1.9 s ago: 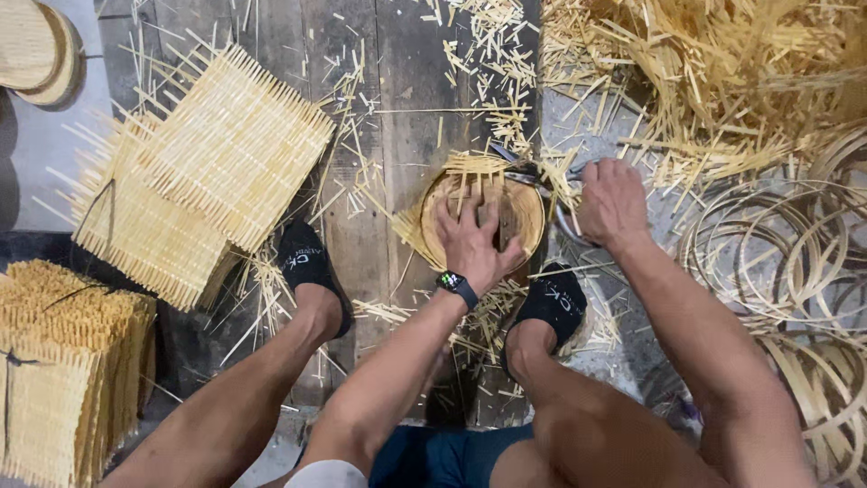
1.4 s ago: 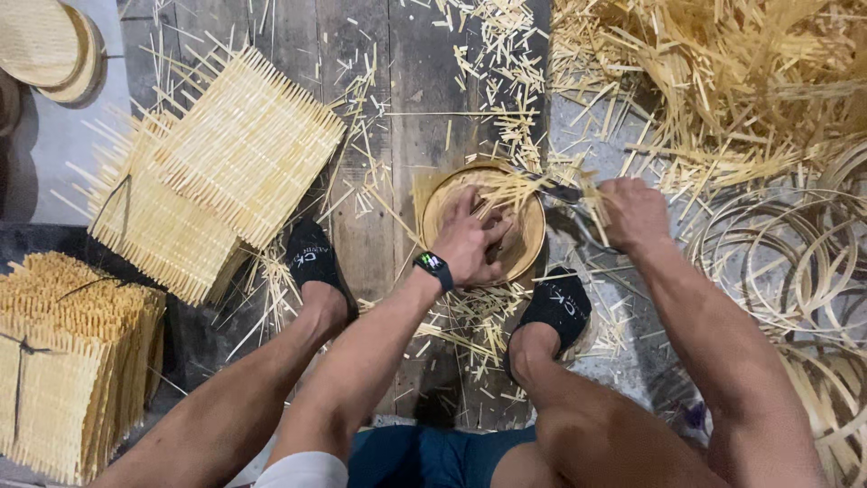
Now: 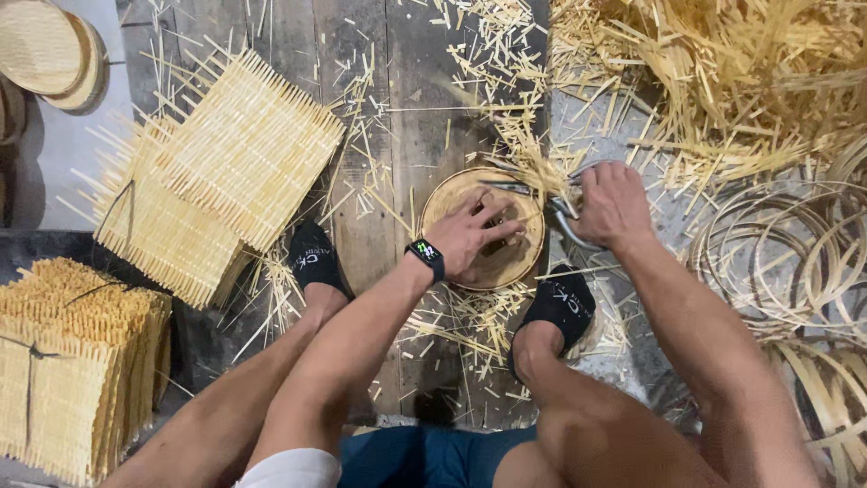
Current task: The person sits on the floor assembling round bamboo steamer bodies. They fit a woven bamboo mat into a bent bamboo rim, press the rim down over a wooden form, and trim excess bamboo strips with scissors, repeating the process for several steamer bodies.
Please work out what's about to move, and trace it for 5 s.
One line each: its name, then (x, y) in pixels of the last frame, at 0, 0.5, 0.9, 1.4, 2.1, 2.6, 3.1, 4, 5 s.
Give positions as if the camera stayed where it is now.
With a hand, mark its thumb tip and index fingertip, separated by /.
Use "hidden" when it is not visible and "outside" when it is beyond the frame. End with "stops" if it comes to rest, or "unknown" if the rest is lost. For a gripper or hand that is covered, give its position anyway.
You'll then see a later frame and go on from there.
metal scissors: (553, 194) (559, 194) (641, 185) stops
round wooden form with handle: (482, 229) (480, 234) (481, 245) (481, 245) (475, 233) (480, 211) (478, 208) (559, 234) (487, 193)
round bamboo steamer body: (482, 229) (479, 233) (479, 240) (490, 251) (482, 240) (482, 220) (472, 212) (415, 63) outside
woven bamboo mat: (249, 149) (249, 149) (249, 149) (249, 149) (249, 149) (249, 149) (249, 149) (249, 149) (226, 122)
left hand: (467, 273)/(519, 223) (481, 267)/(512, 257) (473, 175)/(464, 173) (499, 187)/(491, 183) (426, 218)/(429, 217) (448, 245)/(450, 238) (444, 234)/(440, 207) (391, 146)/(390, 143) (277, 155)/(276, 154)
right hand: (575, 210)/(600, 192) (582, 205)/(595, 189) (618, 226)/(677, 197) (537, 227)/(545, 229) (532, 247)/(532, 255) (517, 252)/(511, 257) (534, 231)/(541, 221) (595, 246)/(569, 216) (544, 214)/(529, 218)

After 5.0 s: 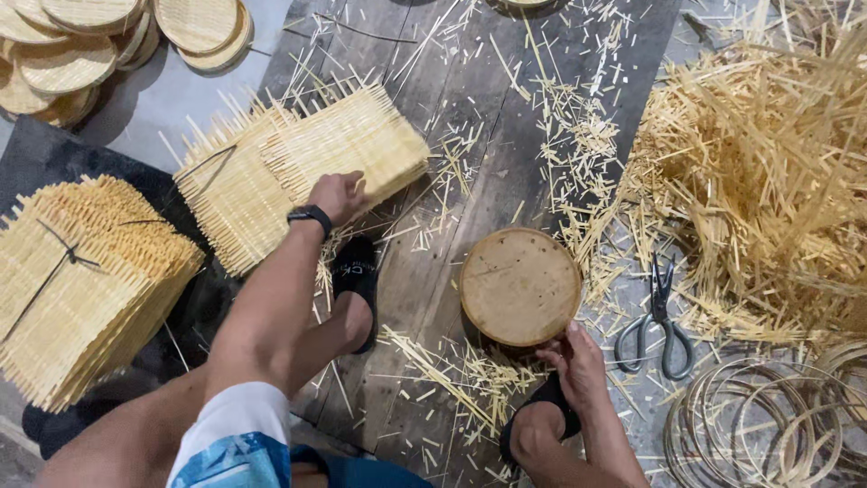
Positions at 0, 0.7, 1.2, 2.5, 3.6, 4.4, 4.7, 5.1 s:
woven bamboo mat: (347, 149) (345, 161) (532, 253) (528, 300) stops
bent bamboo rim: hidden hidden hidden hidden (576, 462) (554, 331) (531, 313) (528, 284)
left hand: (365, 188)/(362, 185) (297, 180)/(290, 186) (431, 250)/(418, 222) (431, 251)/(402, 221) (552, 265)/(534, 331) (502, 229)/(490, 249) (472, 212)/(470, 236) (474, 252)/(471, 247)
right hand: (571, 323)/(554, 322) (587, 345)/(569, 343) (630, 317)/(594, 306) outside (553, 348)/(556, 342) (683, 304)/(627, 296) (641, 315)/(596, 315) (595, 299)/(601, 291)

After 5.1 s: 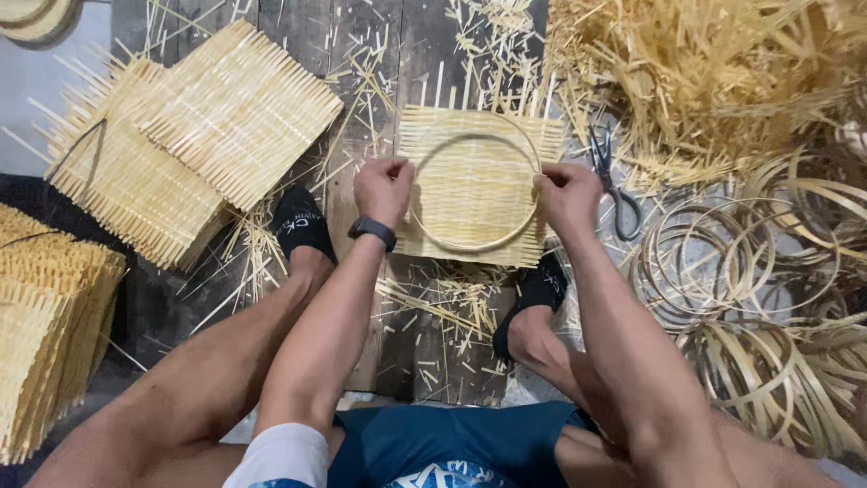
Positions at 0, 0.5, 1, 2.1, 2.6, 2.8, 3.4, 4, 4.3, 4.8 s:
metal scissors: (606, 182) (606, 182) (606, 182) (606, 182) (606, 182) (606, 182) (606, 182) (593, 186) (588, 210) (544, 255)
woven bamboo mat: (477, 186) (477, 186) (477, 186) (486, 185) (491, 190) (489, 184) (468, 205) (461, 188) (460, 175) (464, 184)
bent bamboo rim: (474, 182) (468, 190) (470, 195) (482, 203) (482, 205) (480, 200) (467, 207) (461, 188) (460, 175) (464, 184)
left hand: (411, 161)/(407, 157) (407, 180)/(400, 174) (411, 189)/(407, 182) (480, 151)/(479, 140) (476, 147)/(478, 138) (476, 134)/(477, 132) (474, 150)/(464, 152) (432, 228)/(438, 212) (487, 173)/(428, 138) (488, 204)/(445, 136)
right hand: (539, 176)/(544, 167) (529, 186)/(531, 177) (532, 193)/(539, 185) (434, 268)/(438, 219) (435, 264)/(436, 219) (457, 230)/(459, 204) (556, 127)/(548, 132) (587, 226)/(612, 209) (582, 237)/(601, 224) (543, 268)/(554, 279)

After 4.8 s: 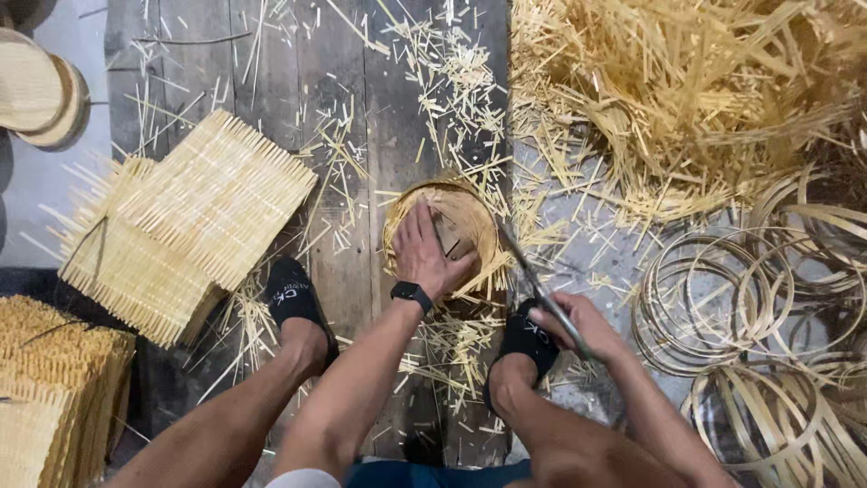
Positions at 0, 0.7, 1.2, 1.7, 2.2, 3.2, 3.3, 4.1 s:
metal scissors: (542, 296) (526, 250) (540, 239) (537, 229) (525, 221) (532, 227) (530, 226) (523, 222)
round wooden form with handle: (442, 239) (452, 242) (458, 246) (458, 246) (455, 248) stops
woven bamboo mat: (442, 239) (452, 242) (459, 249) stops
bent bamboo rim: (442, 239) (452, 242) (459, 249) stops
left hand: (472, 253)/(419, 193) (473, 261)/(425, 204) (482, 270)/(454, 203) (467, 282)/(468, 206) (470, 275)/(480, 214) (444, 264)/(467, 211) (443, 263)/(468, 214) (474, 282)/(454, 230)
right hand: (536, 315)/(551, 325) (511, 270)/(524, 292) (548, 256)/(573, 244) (551, 244)/(570, 226) (540, 244)/(564, 224) (560, 236)/(564, 221) stops

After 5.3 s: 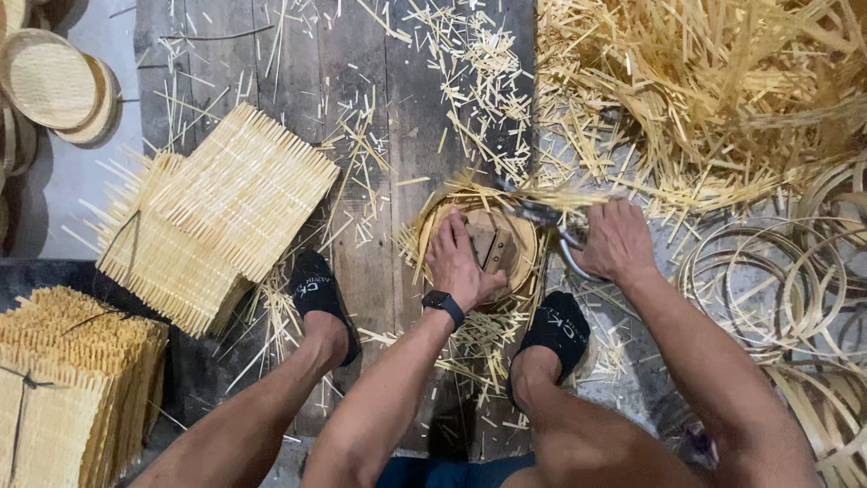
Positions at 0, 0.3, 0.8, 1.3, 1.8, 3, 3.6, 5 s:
metal scissors: (549, 218) (554, 219) (573, 222) (569, 231) (565, 237) (547, 211) (630, 196) (631, 190)
left hand: (502, 276)/(450, 208) (502, 279)/(453, 208) (496, 283)/(455, 207) (475, 296)/(486, 218) (509, 276)/(470, 215) (503, 290)/(513, 227) (466, 211)/(454, 196) (455, 292)/(461, 285)
right hand: (556, 244)/(600, 217) (559, 247)/(596, 225) (585, 249)/(613, 228) (583, 246)/(598, 233) (574, 234)/(586, 218) (570, 233)/(588, 214) (605, 240)/(660, 217) (535, 284)/(531, 289)

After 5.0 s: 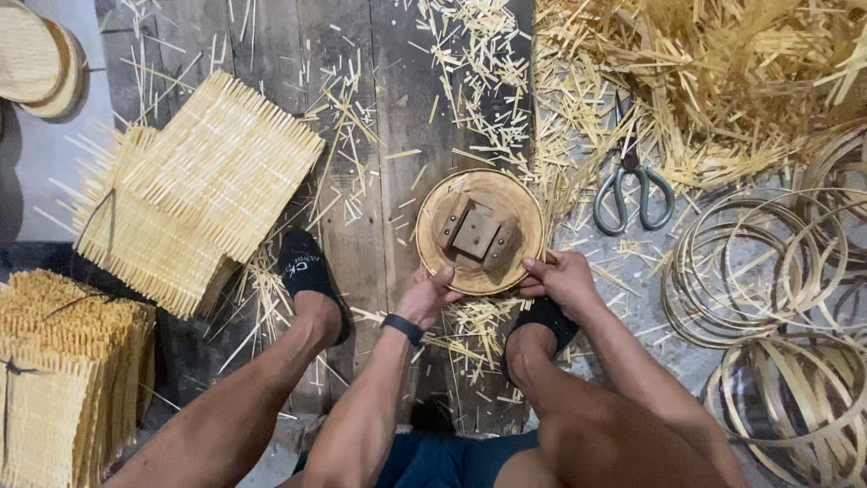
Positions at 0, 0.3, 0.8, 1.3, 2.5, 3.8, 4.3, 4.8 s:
round wooden form with handle: (478, 230) (478, 224) (521, 233) (571, 218) (461, 187) hidden hidden hidden
woven bamboo mat: (478, 233) (478, 227) (479, 191) (417, 89) hidden outside stops
bent bamboo rim: (478, 233) (478, 227) (479, 191) (417, 89) hidden outside stops
woven bamboo mat: (225, 165) (225, 165) (225, 165) (225, 165) (118, 93) (455, 222) stops
bent bamboo rim: hidden hidden hidden hidden hidden (746, 286) (738, 298) (507, 219)
left hand: (449, 267)/(455, 260) (444, 258)/(443, 253) (437, 197)/(442, 190) (380, 166)/(385, 172) (182, 141)/(172, 125) (332, 209)/(302, 191) (435, 171)/(460, 184) (390, 155)/(399, 188)
right hand: (530, 258)/(526, 263) (533, 249)/(537, 252) (561, 232)/(532, 219) (621, 239)/(587, 206) (551, 214)/(537, 213) (727, 294)/(750, 283) (663, 316)/(646, 307) (627, 130)/(603, 178)

